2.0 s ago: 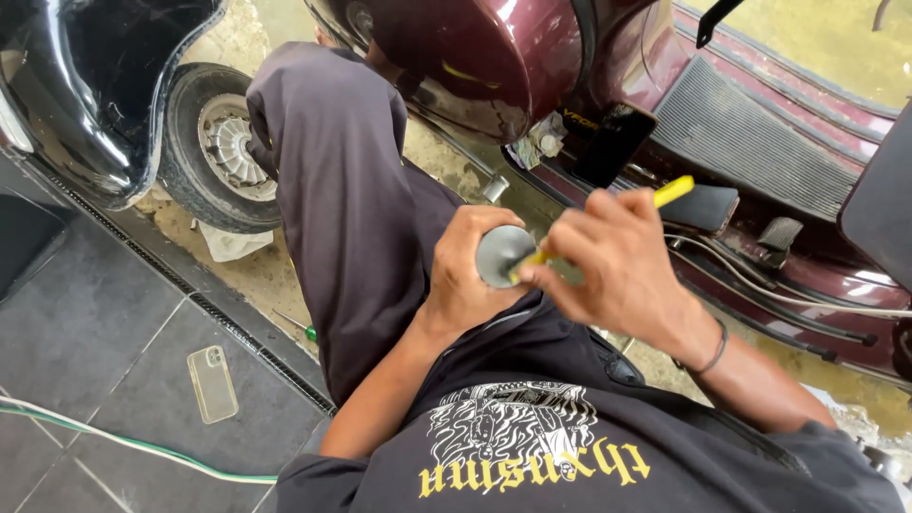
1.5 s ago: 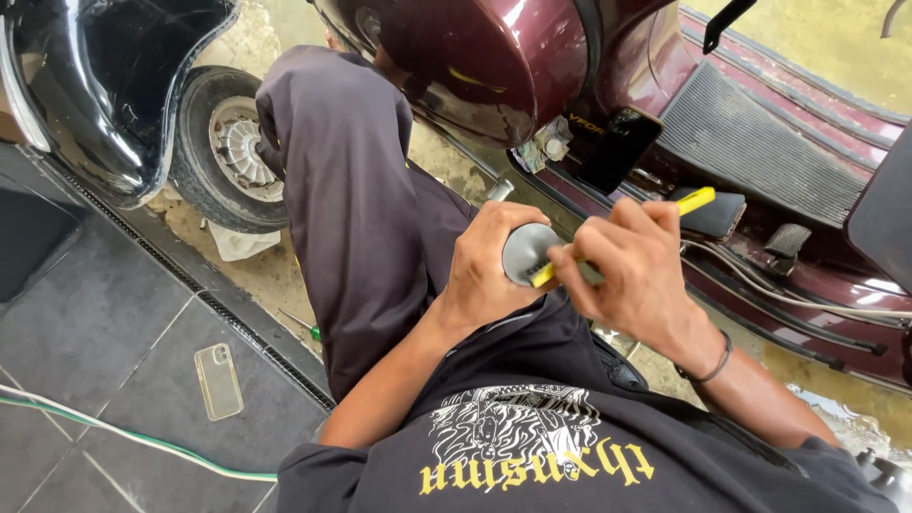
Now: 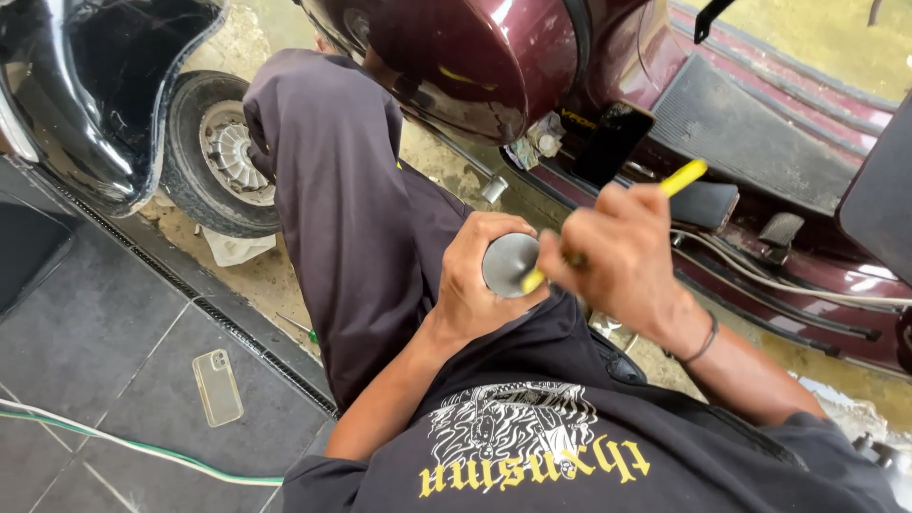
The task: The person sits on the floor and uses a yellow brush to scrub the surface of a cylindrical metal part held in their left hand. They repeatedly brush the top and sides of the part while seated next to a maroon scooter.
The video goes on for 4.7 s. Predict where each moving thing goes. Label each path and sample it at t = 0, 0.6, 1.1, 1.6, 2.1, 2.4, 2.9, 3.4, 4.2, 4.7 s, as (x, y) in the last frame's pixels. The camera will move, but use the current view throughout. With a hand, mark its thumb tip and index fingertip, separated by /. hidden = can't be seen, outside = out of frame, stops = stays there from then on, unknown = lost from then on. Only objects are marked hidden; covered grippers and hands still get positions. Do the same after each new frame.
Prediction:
yellow brush: (613, 227) (617, 225) (613, 231) (615, 232) (620, 236) (613, 241) (612, 242) (610, 244) (602, 243) (594, 254)
left hand: (559, 268)/(524, 231) (557, 268)/(527, 237) (558, 276)/(528, 240) (562, 276)/(530, 242) (564, 270)/(541, 239) (550, 253)/(548, 237) (562, 268)/(549, 238) (547, 250)/(547, 233) (544, 244)/(541, 231) (540, 255)/(535, 232)
right hand: (546, 230)/(582, 262) (550, 224)/(589, 257) (544, 231)/(585, 265) (547, 231)/(586, 266) (545, 240)/(585, 275) (541, 243)/(581, 280) (544, 241)/(578, 279) (540, 244)/(576, 281) (534, 243)/(571, 282) (529, 254)/(561, 291)

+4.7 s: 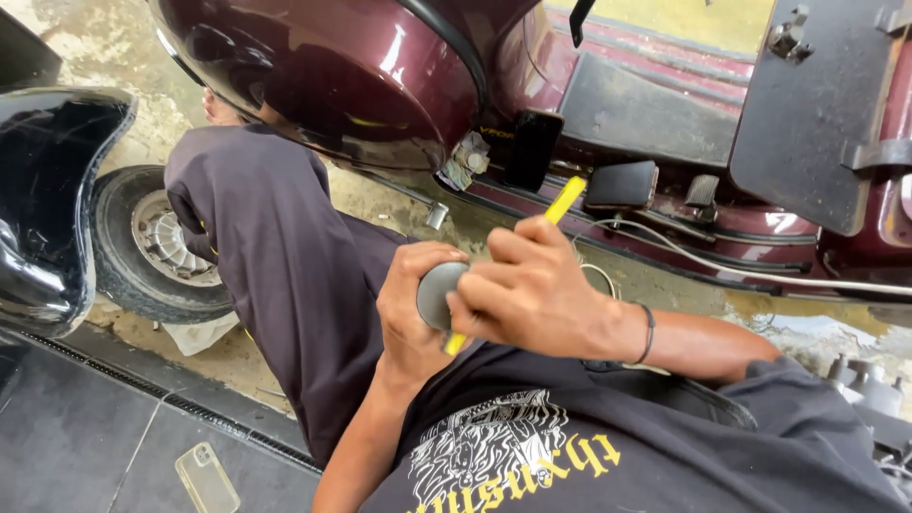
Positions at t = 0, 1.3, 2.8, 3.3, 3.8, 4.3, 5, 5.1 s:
grey cylindrical metal piston: (447, 296) (484, 269) (575, 165) (675, 191) (678, 206) (670, 224) (676, 245) (687, 244)
yellow brush: (514, 266) (576, 196) (704, 137) (834, 229) (866, 243) (878, 269) outside outside
left hand: (467, 280)/(457, 259) (523, 269)/(494, 228) (610, 163)/(608, 132) (719, 186)/(720, 178) (731, 204)/(732, 187) (731, 277)/(723, 202) (734, 297)/(738, 217) (739, 242)/(737, 224)
right hand: (455, 282)/(494, 309) (510, 195)/(552, 235) (597, 130)/(643, 187) (704, 183)/(741, 259) (739, 184)/(765, 273) (746, 201)/(787, 295) (776, 217)/(809, 316) (754, 229)/(776, 327)

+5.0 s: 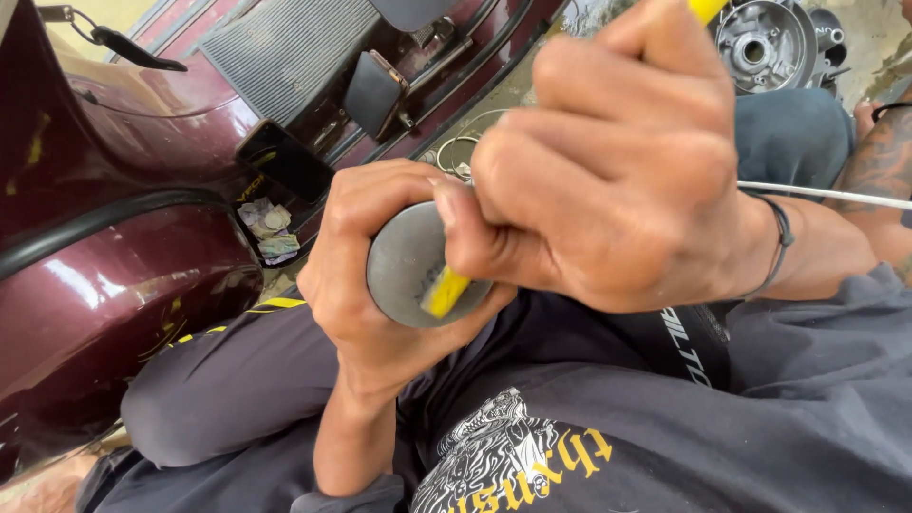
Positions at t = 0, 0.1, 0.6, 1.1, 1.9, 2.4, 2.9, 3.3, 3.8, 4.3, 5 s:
grey cylindrical metal piston: (429, 265) (431, 268) (438, 266) (449, 265) (509, 267) (528, 263) (553, 236) (569, 221) (566, 208) (605, 175) (632, 128)
yellow brush: (584, 140) (599, 157) (581, 165) (595, 168) (683, 153) (727, 144) (791, 97) (756, 130) (770, 120) (833, 47) outside
left hand: (507, 234)/(432, 193) (454, 223)/(439, 197) (458, 230)/(445, 201) (465, 226)/(458, 197) (584, 267)/(527, 203) (605, 268)/(546, 197) (617, 240)/(580, 165) (620, 191)/(587, 158) (616, 171)/(597, 145) (680, 193)/(639, 104) (713, 156)/(664, 56)
right hand: (439, 223)/(556, 212) (439, 260)/(549, 251) (433, 259)/(534, 248) (451, 257)/(542, 246) (536, 207)/(619, 221) (575, 197)/(642, 218) (637, 141)/(712, 188) (624, 188)/(690, 213) (638, 161)/(700, 200) (690, 74)/(753, 138) (721, 18)/(766, 103)

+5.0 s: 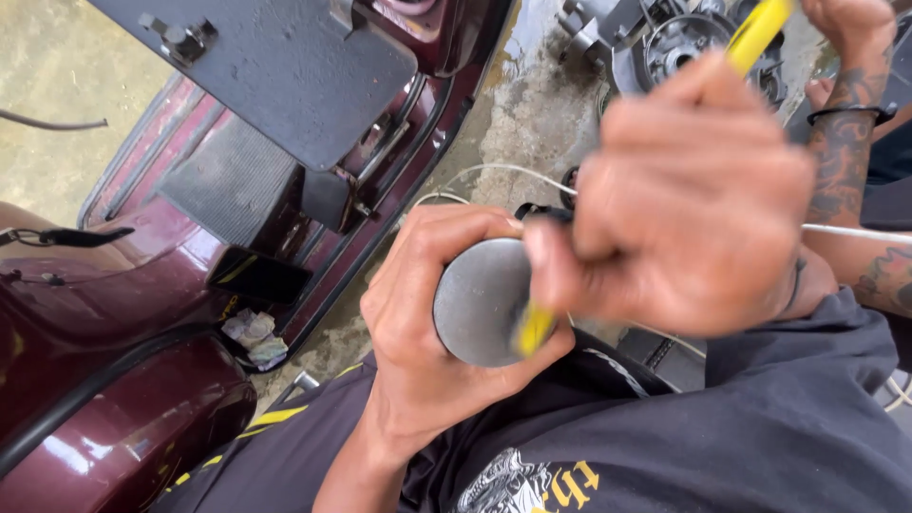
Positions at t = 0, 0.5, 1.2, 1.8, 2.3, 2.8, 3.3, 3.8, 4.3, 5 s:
grey cylindrical metal piston: (494, 302) (506, 287) (498, 254) (510, 222) (518, 231) (523, 254) (526, 254) (508, 256) (502, 253) (492, 258)
yellow brush: (653, 172) (669, 142) (660, 123) (669, 115) (687, 96) (700, 104) (712, 107) (684, 131) (676, 150) (660, 118)
left hand: (576, 314)/(507, 231) (569, 279)/(519, 217) (573, 252)/(515, 187) (575, 200)/(534, 159) (593, 245)/(534, 161) (599, 271)/(541, 185) (609, 272)/(544, 184) (553, 211)/(531, 192) (553, 221)/(522, 193) (578, 284)/(504, 191)
right hand: (538, 210)/(613, 257) (551, 177)/(635, 218) (544, 171)/(626, 208) (557, 163)/(627, 203) (573, 134)/(642, 188) (573, 148)/(643, 202) (587, 155)/(669, 203) (559, 192)/(635, 224) (552, 209)/(639, 240) (542, 170)/(616, 207)

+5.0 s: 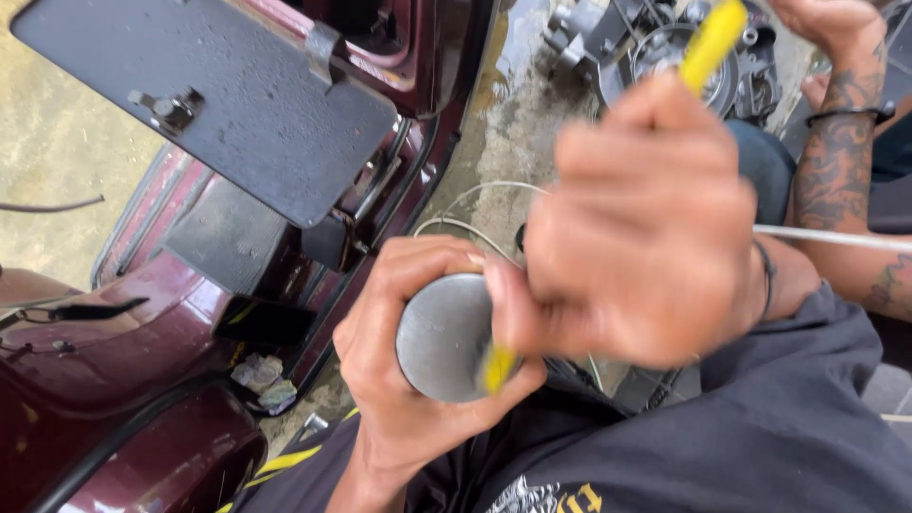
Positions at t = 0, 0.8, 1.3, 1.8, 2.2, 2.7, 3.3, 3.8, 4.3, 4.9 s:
grey cylindrical metal piston: (460, 338) (445, 338) (439, 340) (436, 340) (444, 351) (432, 350) (432, 359) (430, 371) (425, 371) (438, 361)
yellow brush: (613, 197) (587, 220) (579, 216) (588, 190) (601, 232) (571, 251) (590, 196) (574, 200) (571, 200) (568, 231)
left hand: (549, 361)/(470, 267) (493, 288)/(460, 267) (497, 295)/(452, 273) (521, 333)/(447, 268) (494, 302)/(463, 282) (485, 323)/(446, 285) (520, 346)/(443, 284) (516, 350)/(440, 291) (508, 347)/(437, 292) (501, 326)/(452, 289)
right hand: (498, 257)/(581, 280) (477, 280)/(567, 302) (475, 273)/(564, 296) (472, 254)/(573, 279) (478, 306)/(584, 322) (461, 331)/(555, 327) (468, 263)/(561, 282) (459, 256)/(557, 282) (450, 261)/(558, 285) (452, 296)/(559, 318)

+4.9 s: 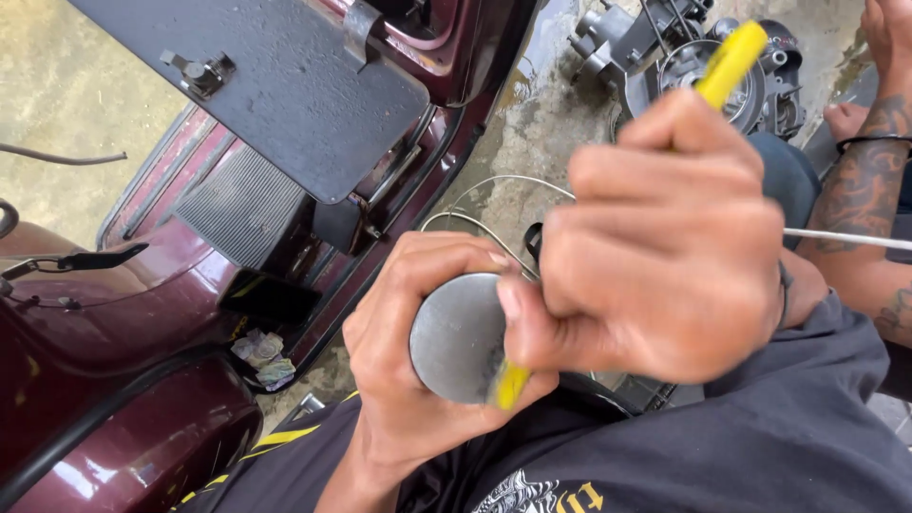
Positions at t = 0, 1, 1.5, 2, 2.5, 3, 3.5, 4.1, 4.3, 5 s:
grey cylindrical metal piston: (475, 339) (412, 359) (341, 380) (249, 396) (252, 409) (267, 423) (256, 434) (249, 428) (243, 432) (244, 439)
yellow brush: (630, 215) (512, 204) (423, 248) (305, 287) (293, 287) (309, 265) (291, 308) (282, 290) (275, 292) (288, 303)
left hand: (539, 310)/(495, 267) (488, 340)/(416, 283) (364, 326)/(355, 309) (254, 360)/(268, 328) (335, 374)/(254, 337) (347, 387)/(251, 349) (351, 425)/(259, 364) (351, 391)/(236, 357) (346, 414)/(232, 356) (352, 415)/(235, 361)
right hand: (505, 270)/(606, 304) (393, 259)/(518, 270) (303, 367)/(440, 345) (209, 384)/(336, 367) (164, 401)/(306, 362) (197, 297)/(316, 342) (156, 424)/(288, 384) (140, 392)/(284, 369) (123, 423)/(243, 358) (124, 446)/(255, 372)

